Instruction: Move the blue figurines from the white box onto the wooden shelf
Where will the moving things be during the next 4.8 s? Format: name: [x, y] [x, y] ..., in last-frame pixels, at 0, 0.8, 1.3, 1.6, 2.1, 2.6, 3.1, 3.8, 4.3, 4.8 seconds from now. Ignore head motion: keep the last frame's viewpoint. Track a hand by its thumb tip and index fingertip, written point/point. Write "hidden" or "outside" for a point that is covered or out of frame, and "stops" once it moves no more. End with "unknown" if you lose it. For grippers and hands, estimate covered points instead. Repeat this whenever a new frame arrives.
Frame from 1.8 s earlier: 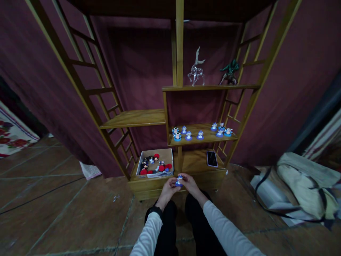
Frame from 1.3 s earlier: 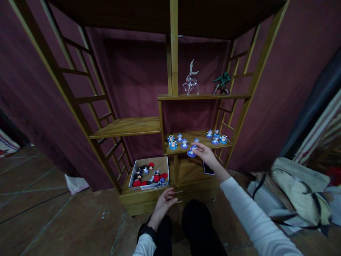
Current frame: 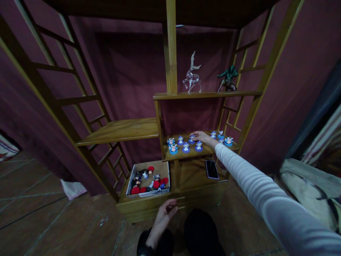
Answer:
left hand: [178, 209]/[177, 202] [179, 209]/[178, 204] [178, 210]/[177, 204] [178, 210]/[177, 205] [176, 209]/[175, 204] [159, 203]/[159, 204] [134, 182]/[132, 181] [129, 177]/[127, 175] stops
right hand: [192, 141]/[190, 137] [192, 141]/[190, 137] [194, 142]/[190, 137] [196, 138]/[193, 134] [204, 156]/[200, 152] [173, 201]/[173, 198] [161, 185]/[162, 184] [163, 186]/[160, 189] [163, 184]/[158, 189] [158, 185]/[155, 186]

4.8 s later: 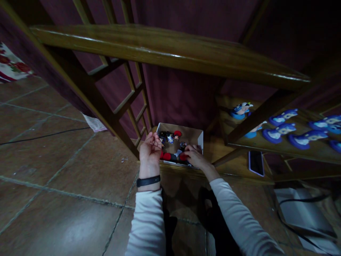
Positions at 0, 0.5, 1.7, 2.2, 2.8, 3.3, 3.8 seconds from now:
blue and white figurine: [170, 139] [170, 139] [170, 138] [184, 145] [192, 146] [194, 143] [197, 140]
left hand: [154, 138]/[151, 134] [154, 138]/[152, 134] [145, 138]/[142, 133] [148, 137]/[145, 133] [169, 142]/[169, 141] [165, 142]/[163, 141] [166, 142]/[163, 139]
right hand: [186, 157]/[181, 155] [184, 160]/[183, 154] [170, 142]/[172, 139] [184, 147]/[186, 146] [192, 149]/[193, 148] [195, 145]/[196, 143] [197, 142]/[197, 139]

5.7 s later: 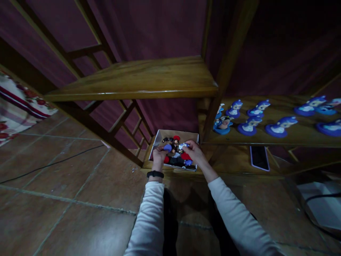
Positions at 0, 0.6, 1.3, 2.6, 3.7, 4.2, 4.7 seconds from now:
blue and white figurine: [184, 146] [179, 147] [180, 146] [179, 149] [177, 148] [182, 157] [194, 194]
round blue figurine base: [167, 148] [171, 148] [177, 149] [176, 151] [177, 153] [181, 163] [194, 200]
left hand: [170, 151]/[169, 149] [180, 155]/[179, 147] [174, 143]/[177, 142] [172, 144]/[176, 143] [176, 147]/[177, 145] [179, 157]/[179, 157] [194, 196]/[192, 192]
right hand: [184, 148]/[184, 145] [182, 146]/[183, 146] [183, 148]/[182, 142] [181, 150]/[177, 145] [180, 152]/[179, 143] [181, 160]/[180, 158] [199, 200]/[194, 193]

